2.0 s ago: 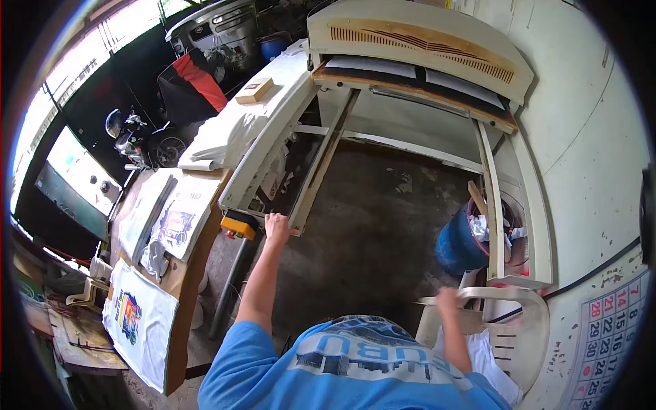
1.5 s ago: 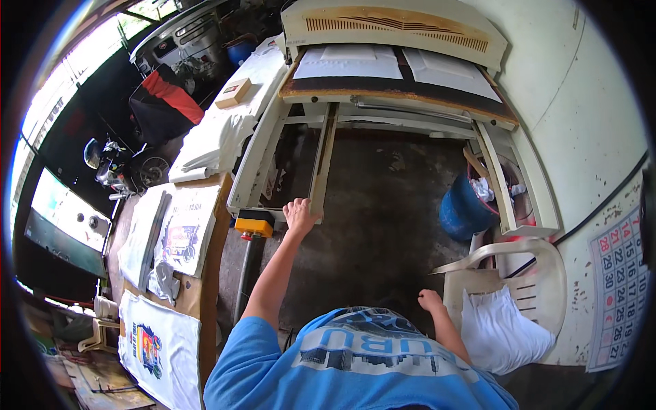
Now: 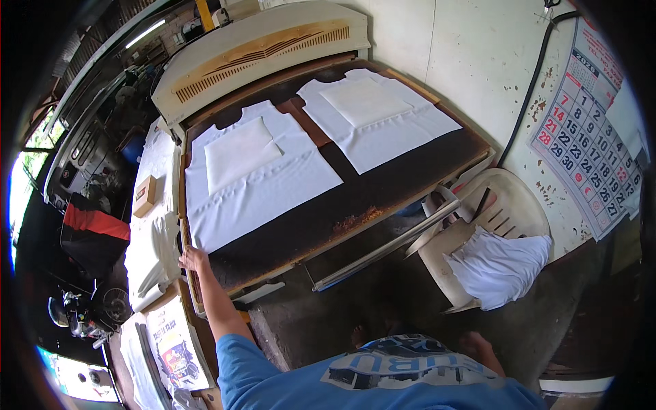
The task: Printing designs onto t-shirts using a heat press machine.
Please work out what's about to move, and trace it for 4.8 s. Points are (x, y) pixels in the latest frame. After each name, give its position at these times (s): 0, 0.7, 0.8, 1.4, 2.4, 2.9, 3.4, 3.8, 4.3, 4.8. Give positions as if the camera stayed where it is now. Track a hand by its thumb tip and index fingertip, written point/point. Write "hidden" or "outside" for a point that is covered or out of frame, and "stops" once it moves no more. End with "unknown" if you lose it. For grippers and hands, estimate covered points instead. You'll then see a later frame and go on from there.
white shirt panel with colorful print: (256, 182) (259, 249) (252, 253) stops
white shirt panel with colorful print: (377, 123) (383, 119) (378, 118) (377, 121) (357, 198) stops
white transfer paper sheet: (241, 154) (241, 154) (241, 154) (241, 154) (220, 231) (129, 295) (208, 386) outside outside (197, 392)
white transfer paper sheet: (365, 101) (365, 101) (365, 101) (365, 101) (365, 101) (347, 196) (351, 194) (347, 190) (265, 362) (197, 389)
left hand: (192, 249)/(191, 250) (202, 360)/(201, 363) (223, 397)/(221, 398) outside (220, 245)/(221, 254) (128, 315)/(130, 315) (234, 403)/(238, 407) outside (274, 387)/(276, 387) (232, 392)/(237, 393)
right hand: (461, 341)/(461, 342) (379, 171)/(382, 168) (368, 168)/(371, 164) (361, 159)/(363, 158) (364, 293)/(363, 289) (361, 221)/(361, 215) (352, 225)/(352, 222) (337, 197)/(340, 196) (291, 380)/(282, 379) (256, 403)/(248, 399)

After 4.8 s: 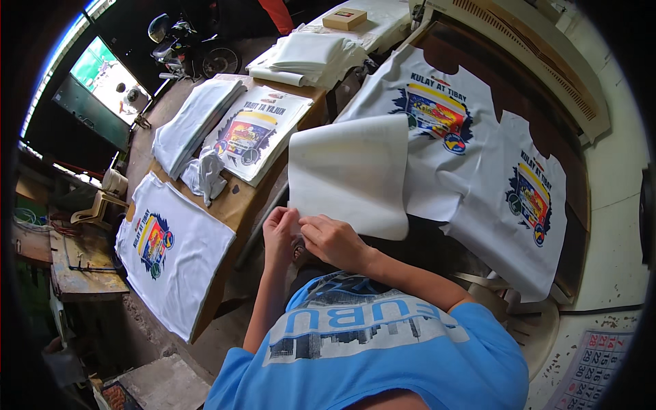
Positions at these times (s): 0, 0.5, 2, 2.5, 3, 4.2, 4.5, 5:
white shirt panel with colorful print: (518, 205) (518, 205) (518, 205) (518, 205) (518, 205) (518, 205) (518, 205) (527, 216)
white transfer paper sheet: (348, 176) (237, 136) (312, 53) (310, 49) (305, 54) stops
white transfer paper sheet: (348, 174) (239, 135) (312, 53) (310, 49) (305, 54) stops
left hand: (291, 208)/(293, 214) (203, 178)/(207, 183) (228, 199)/(212, 219) (229, 195)/(212, 217) (227, 191)/(211, 214) (224, 195)/(207, 196) (305, 216)/(310, 210) (437, 234)/(436, 229)
right hand: (309, 240)/(307, 230) (259, 154)/(245, 165) (312, 63)/(316, 70) (302, 64)/(306, 67) (300, 74)/(290, 83) (276, 203)/(275, 209) (352, 231)/(350, 233) (498, 294)/(499, 294)

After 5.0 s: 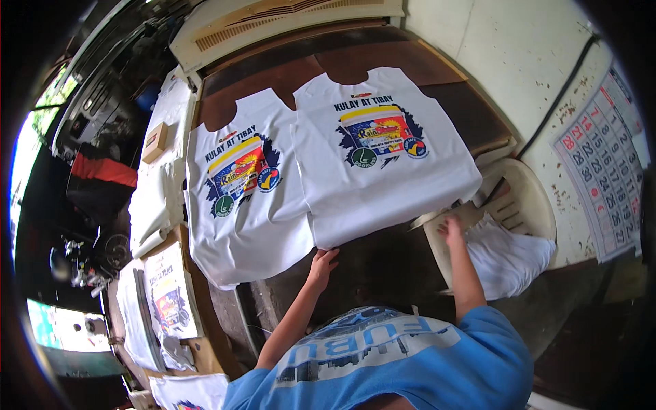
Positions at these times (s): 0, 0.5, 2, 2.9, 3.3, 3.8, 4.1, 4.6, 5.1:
white shirt panel with colorful print: (246, 190) (246, 190) (255, 215) (281, 253) (272, 333) outside outside outside outside
white shirt panel with colorful print: (381, 154) (375, 161) (260, 197) (281, 251) (268, 354) outside outside outside outside
left hand: (332, 249)/(332, 243) (329, 261)/(335, 267) (230, 283)/(235, 280) (283, 359)/(279, 361) outside outside outside unknown
right hand: (445, 216)/(448, 213) (505, 179)/(500, 175) (373, 206)/(383, 210) (406, 266)/(403, 258) (302, 288)/(303, 288) (212, 306)/(194, 290) (190, 333)/(184, 327) (152, 353)/(139, 338) outside

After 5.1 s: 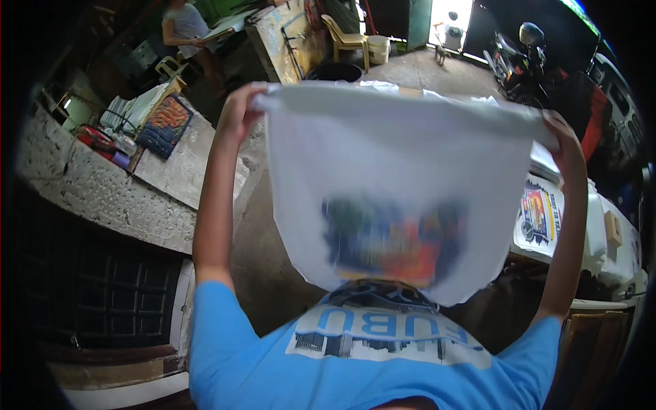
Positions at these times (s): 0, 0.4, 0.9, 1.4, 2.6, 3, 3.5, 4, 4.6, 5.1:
white shirt panel with colorful print: (395, 195) (430, 54) (416, 152) (414, 162) (410, 170) (410, 170) hidden hidden hidden hidden
white shirt panel with colorful print: (395, 195) (427, 54) (413, 152) (412, 163) (414, 156) stops
left hand: (258, 87)/(264, 88) (288, 27)/(297, 22) (327, 181)/(327, 181) (321, 202)/(322, 205) (329, 194)/(331, 196) (370, 261)/(369, 265) (391, 391)/(390, 385) outside outside outside
right hand: (549, 122)/(542, 113) (567, 95)/(564, 89) (486, 207)/(484, 209) (476, 236)/(474, 241) (360, 394)/(361, 391) outside outside outside unknown

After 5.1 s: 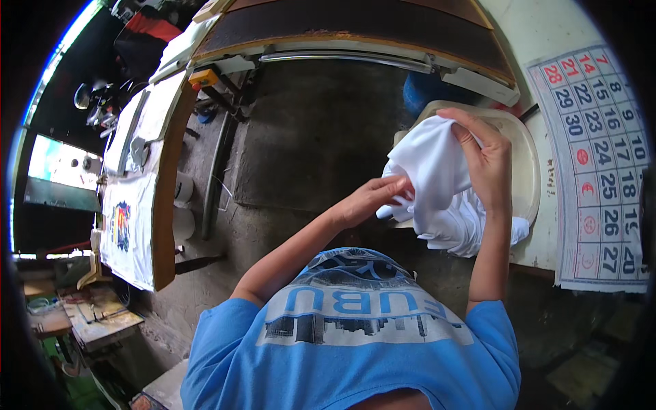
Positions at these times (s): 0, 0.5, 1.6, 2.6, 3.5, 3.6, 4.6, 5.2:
plain white shirt panel: (428, 169) (394, 160) (207, 161) (172, 66) (289, 32) (293, 37) outside outside
plain white shirt panel: (433, 172) (411, 158) (409, 151) (441, 46) stops
left hand: (399, 177)/(415, 192) (351, 154)/(356, 160) (133, 201)/(134, 194) (122, 58)/(127, 46) (225, 63)/(224, 64) (233, 66)/(231, 67) outside outside
right hand: (458, 125)/(448, 114) (424, 110)/(416, 100) (521, 139)/(514, 128) (220, 60)/(215, 49) (347, 41)/(352, 50) (342, 46)/(349, 55) outside unknown

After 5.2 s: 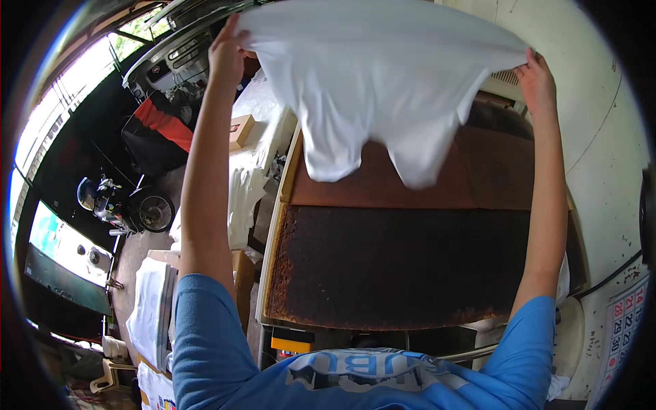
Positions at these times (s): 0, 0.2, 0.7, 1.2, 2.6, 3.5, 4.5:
plain white shirt panel: (379, 77) (384, 62) (378, 163) (380, 177) (387, 190) stops
plain white shirt panel: (563, 279) (563, 279) (563, 279) (563, 279) (563, 279) (543, 294) (555, 285)
left hand: (246, 32)/(238, 16) (252, 48)/(248, 35) (304, 181)/(301, 168) (292, 222)/(294, 217) (349, 324)/(353, 320) (527, 312)/(521, 315) (565, 236)/(550, 230)
right hand: (530, 50)/(522, 46) (524, 71)/(518, 68) (468, 175)/(468, 179) (472, 212)/(473, 216) (503, 329)/(505, 327) (531, 317)/(534, 315) (637, 271)/(633, 260)

